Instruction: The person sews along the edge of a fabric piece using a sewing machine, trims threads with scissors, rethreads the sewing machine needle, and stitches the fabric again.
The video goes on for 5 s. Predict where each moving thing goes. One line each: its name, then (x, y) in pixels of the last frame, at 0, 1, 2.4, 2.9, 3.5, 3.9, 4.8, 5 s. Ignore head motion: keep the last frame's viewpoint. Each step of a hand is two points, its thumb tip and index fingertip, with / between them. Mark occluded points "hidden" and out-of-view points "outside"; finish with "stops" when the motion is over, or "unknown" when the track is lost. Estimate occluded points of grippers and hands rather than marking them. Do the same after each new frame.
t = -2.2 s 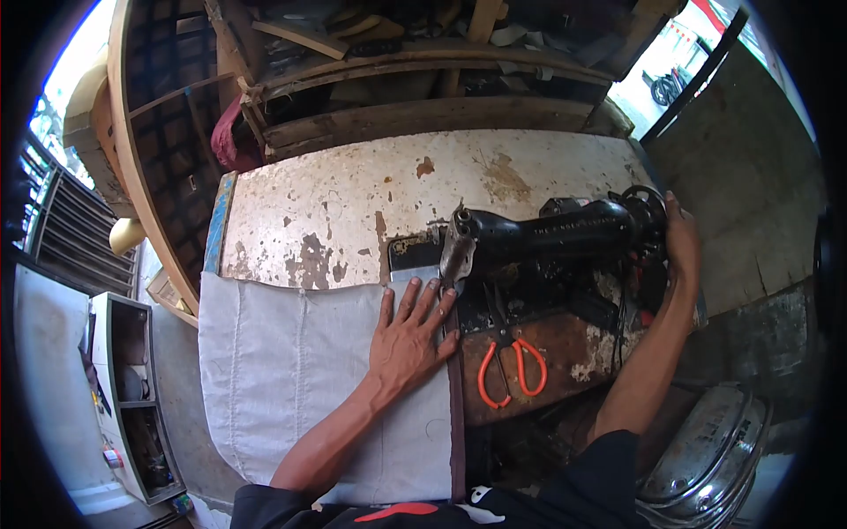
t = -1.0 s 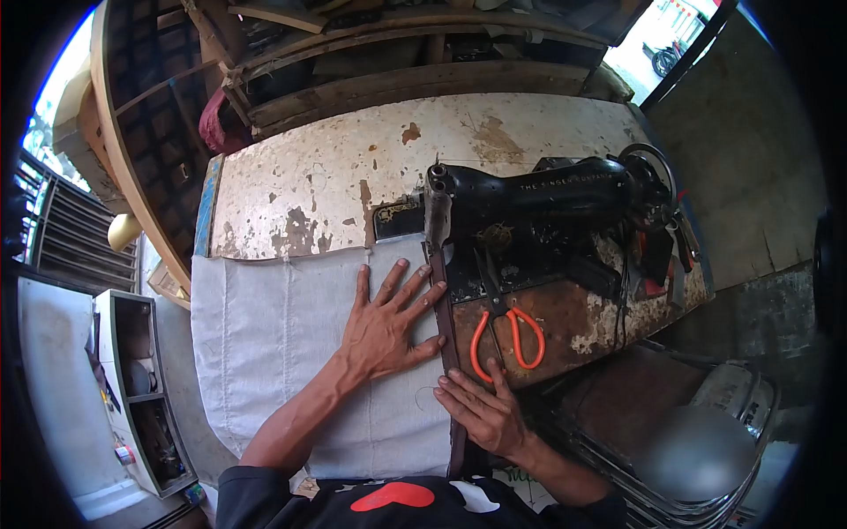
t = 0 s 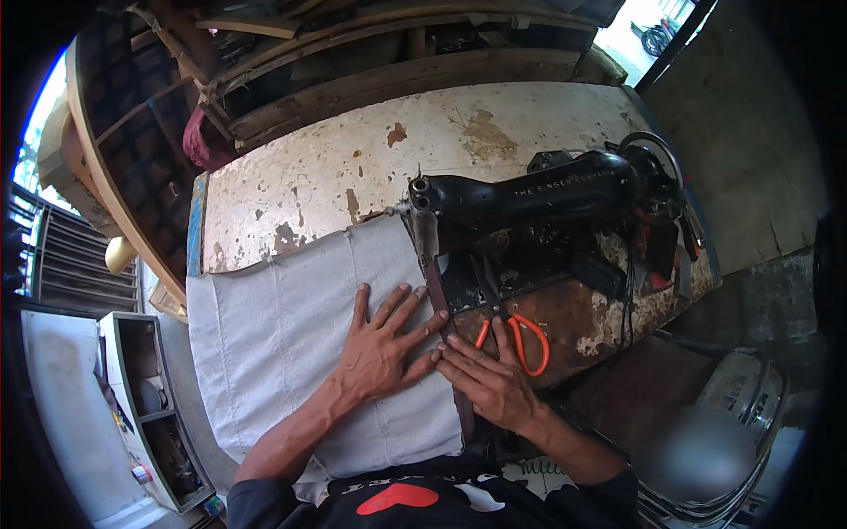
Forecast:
grey and brown fabric piece: (322, 341) (327, 337) (340, 344) (334, 333) (329, 320) (333, 310) (325, 313) (337, 314)
left hand: (434, 356)/(443, 315) (424, 361)/(449, 319) (424, 306)/(445, 282) (416, 348)/(440, 317) (410, 327)/(434, 291) (405, 308)/(431, 277) (412, 350)/(444, 319) (406, 353)/(451, 324)
right hand: (458, 380)/(440, 364) (464, 417)/(440, 398) (461, 363)/(446, 350) (460, 364)/(447, 353) (453, 341)/(438, 330) (454, 325)/(437, 312) (460, 411)/(445, 397) (463, 412)/(447, 400)

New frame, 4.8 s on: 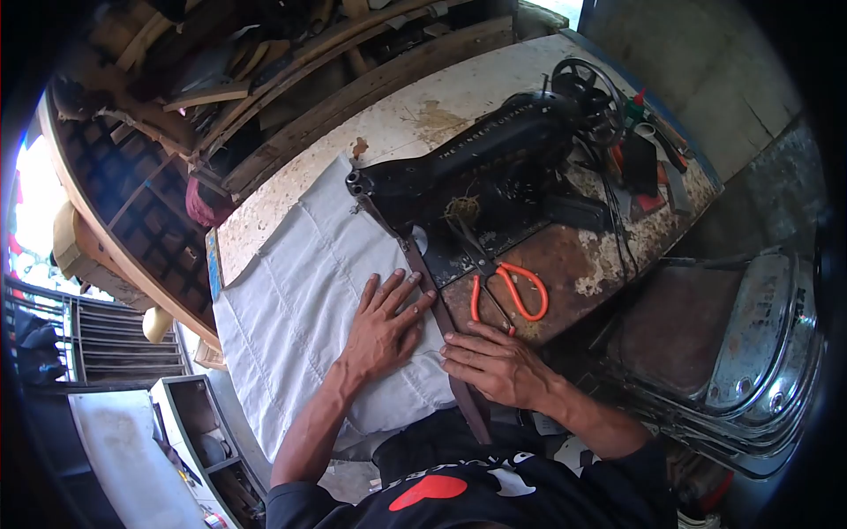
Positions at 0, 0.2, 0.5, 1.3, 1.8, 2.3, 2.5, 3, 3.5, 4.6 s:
grey and brown fabric piece: (324, 311) (333, 308) (336, 307) (330, 300) (329, 289) (297, 322) (294, 351) (290, 346) (315, 309) (330, 319)
left hand: (414, 329)/(433, 293) (409, 334)/(440, 295) (408, 339)/(443, 299) (418, 327)/(430, 291) (404, 300)/(418, 269) (395, 299)/(405, 272) (292, 331)/(273, 310) (219, 343)/(227, 347) (242, 330)/(221, 319) unknown
right hand: (468, 376)/(449, 365) (471, 377)/(451, 368) (470, 378)/(449, 367) (464, 354)/(448, 343) (449, 330)/(433, 321) (456, 320)/(433, 311) (445, 312)/(406, 311) (460, 364)/(448, 352) (477, 366)/(452, 362) (472, 388)/(472, 370)

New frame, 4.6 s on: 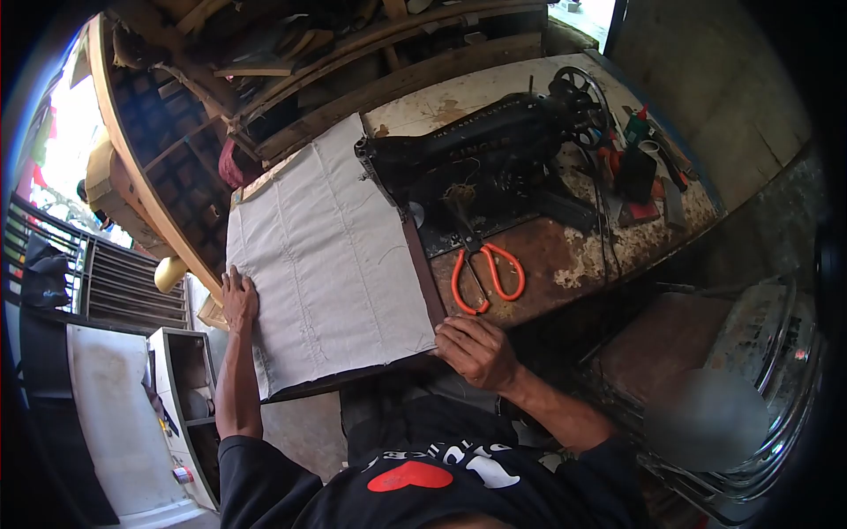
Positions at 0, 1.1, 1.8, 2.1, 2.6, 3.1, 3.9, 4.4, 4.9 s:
grey and brown fabric piece: (324, 264) (325, 243) (311, 219) (309, 225) (309, 218) (304, 211) (302, 199) (300, 197) (290, 199)
right hand: (440, 354)/(443, 337) (429, 333)/(426, 303) (427, 313)/(424, 282) (432, 307)/(428, 278) (439, 294)/(427, 264) (434, 276)/(426, 250) (406, 168)/(400, 159) (398, 166)/(389, 158) (401, 152)/(395, 144)

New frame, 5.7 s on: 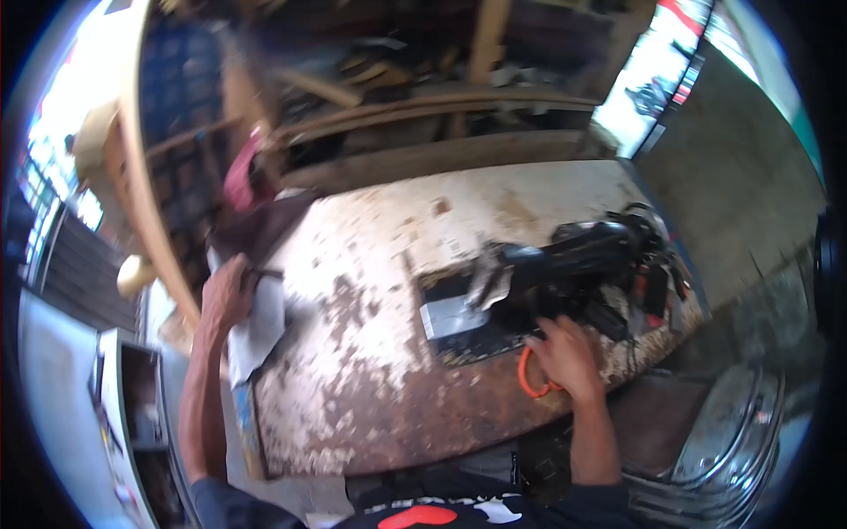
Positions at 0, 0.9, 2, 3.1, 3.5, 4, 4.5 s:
grey and brown fabric piece: (258, 278) (239, 301) (234, 363) (198, 448) (186, 452) (179, 441) (300, 400)
orange-handled scissors: (535, 360) (279, 457) (466, 365) stops
left hand: (253, 276)/(244, 273) (206, 379)/(191, 376) (189, 490)/(174, 457) (108, 517)/(117, 519) unknown
right hand: (532, 341)/(541, 319) (286, 481)/(266, 452) (255, 447)/(215, 421) (222, 379)/(224, 366) (195, 349)/(210, 339) (181, 312)/(194, 313) (350, 345)/(347, 329)

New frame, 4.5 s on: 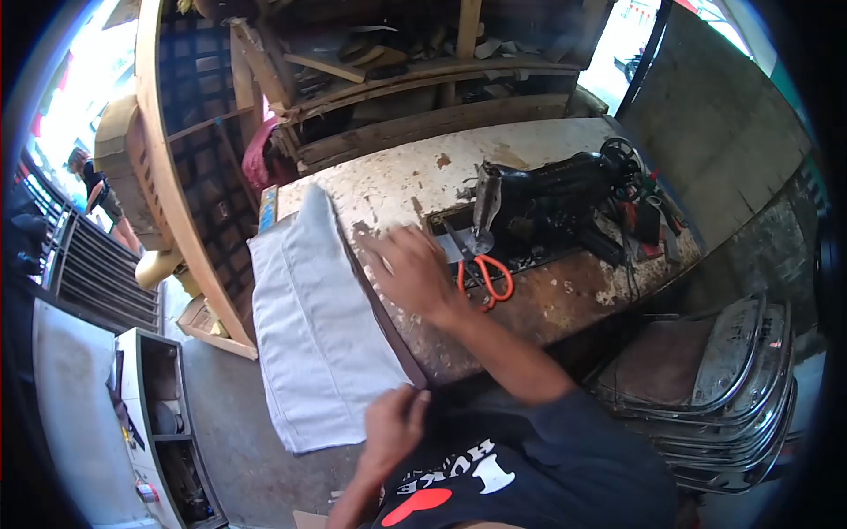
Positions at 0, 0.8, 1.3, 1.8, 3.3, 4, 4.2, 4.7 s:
grey and brown fabric piece: (324, 337) (341, 323) (331, 319) stops
orange-handled scissors: (474, 262) (474, 262) (474, 262) (474, 262) (561, 287) (549, 327) (563, 327) (513, 343)
left hand: (427, 396)/(419, 398) (485, 396)/(477, 397) (491, 402)/(488, 399) (467, 237)/(461, 231) (514, 414)/(520, 409) (509, 358)/(512, 328) (499, 303)/(518, 294) (478, 287)/(487, 283)
right hand: (372, 256)/(369, 243) (482, 250)/(486, 247) (567, 327)/(571, 324) (521, 309)/(519, 301) (571, 310)/(574, 278) (535, 348)/(545, 315) (547, 346)/(559, 315) (531, 342)/(502, 347)

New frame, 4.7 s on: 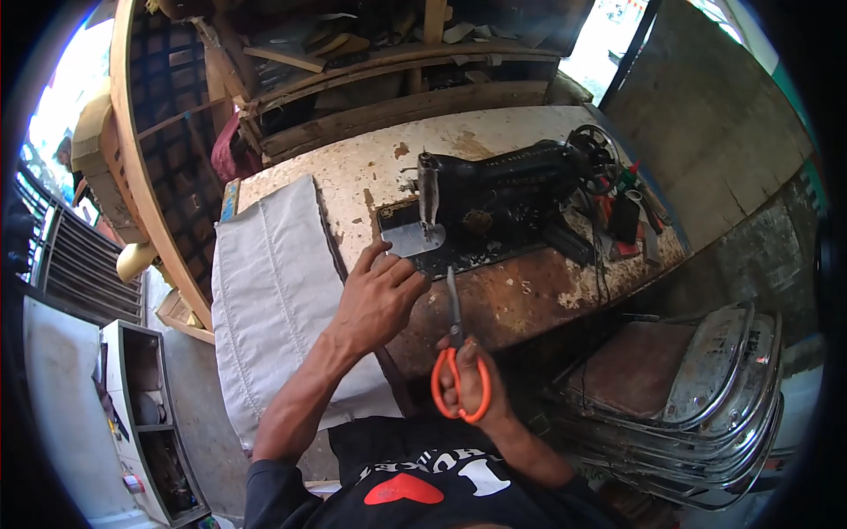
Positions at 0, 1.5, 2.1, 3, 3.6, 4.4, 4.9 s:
orange-handled scissors: (458, 346) hidden (546, 290) stops
left hand: (412, 288)/(421, 285) (366, 373)/(365, 378) (361, 439)/(366, 428) (366, 315)/(369, 293) (564, 279)/(579, 264) (504, 383)/(507, 381) (372, 342)/(385, 329)
right hand: (466, 351)/(441, 352) (379, 339)/(388, 323) (385, 341)/(388, 325) (576, 226)/(570, 216) (555, 218)/(562, 213) (534, 499)/(532, 489) (539, 406)/(555, 375)

